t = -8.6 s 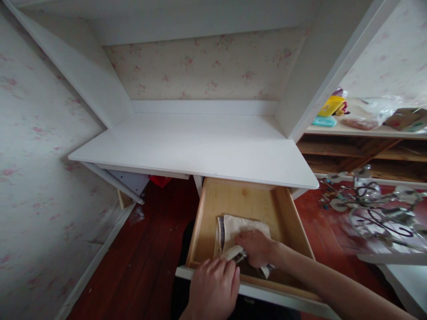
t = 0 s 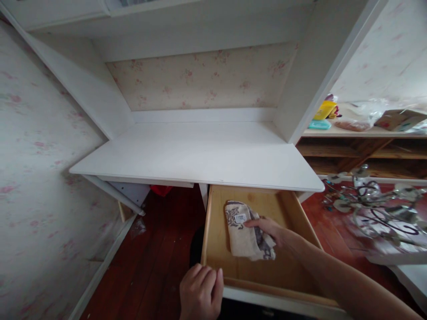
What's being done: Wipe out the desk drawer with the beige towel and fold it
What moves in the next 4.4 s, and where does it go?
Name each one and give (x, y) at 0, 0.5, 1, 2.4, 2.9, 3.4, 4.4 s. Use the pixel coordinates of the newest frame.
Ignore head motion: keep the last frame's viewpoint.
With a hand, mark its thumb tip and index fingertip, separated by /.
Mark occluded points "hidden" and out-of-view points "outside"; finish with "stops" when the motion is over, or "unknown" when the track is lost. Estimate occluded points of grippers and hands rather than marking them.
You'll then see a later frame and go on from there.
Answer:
beige towel with dark stripe: (247, 231) (223, 203) (215, 199) (345, 244) (309, 235) (290, 206) (230, 259)
wooden desk drawer with white front: (258, 248) (258, 248) (260, 249) (264, 246) (265, 247) (266, 248) (268, 239)
left hand: (216, 270)/(216, 287) (216, 271)/(215, 291) (215, 275)/(215, 297) (215, 266)/(214, 276) (218, 269)/(216, 281) (225, 294)/(222, 283) (196, 277)/(190, 268)
right hand: (246, 223)/(248, 225) (227, 201)/(225, 200) (214, 199)/(209, 197) (376, 278)/(331, 250) (303, 246)/(289, 248) (289, 213)/(273, 211) (197, 286)/(191, 268)

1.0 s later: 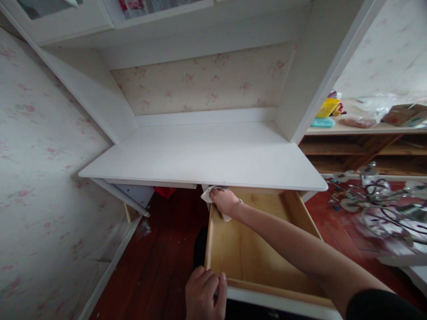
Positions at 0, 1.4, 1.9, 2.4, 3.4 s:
beige towel with dark stripe: (217, 200) (346, 242) (312, 235) (291, 206) (232, 259)
wooden desk drawer with white front: (262, 249) (267, 245) (267, 247) (268, 247) (270, 238)
left hand: (218, 274)/(218, 295) (218, 265)/(217, 275) (221, 268)/(219, 279) (227, 292)/(224, 282) (200, 276)/(193, 266)
right hand: (216, 199)/(212, 198) (377, 276)/(332, 248) (305, 246)/(291, 248) (291, 213)/(276, 211) (200, 284)/(194, 267)

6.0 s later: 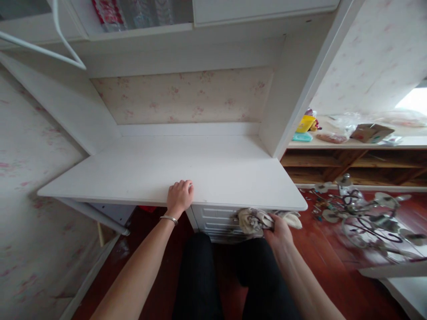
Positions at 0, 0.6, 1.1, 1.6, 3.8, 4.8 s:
beige towel with dark stripe: (260, 221) (205, 218) (222, 226) (263, 229) (258, 225) (214, 158)
right hand: (264, 212)/(267, 206) (208, 207)/(214, 206) (215, 219)/(221, 219) (265, 215)/(269, 215) (263, 212)/(267, 207) (211, 155)/(213, 150)

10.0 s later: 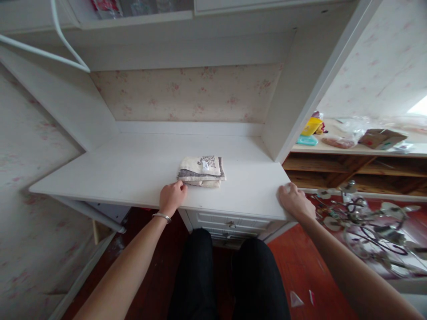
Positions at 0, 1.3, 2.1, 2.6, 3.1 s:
right hand: (282, 185)/(289, 186) (282, 185)/(289, 186) (283, 187)/(288, 187) (231, 232)/(229, 222) (233, 236)/(228, 226)

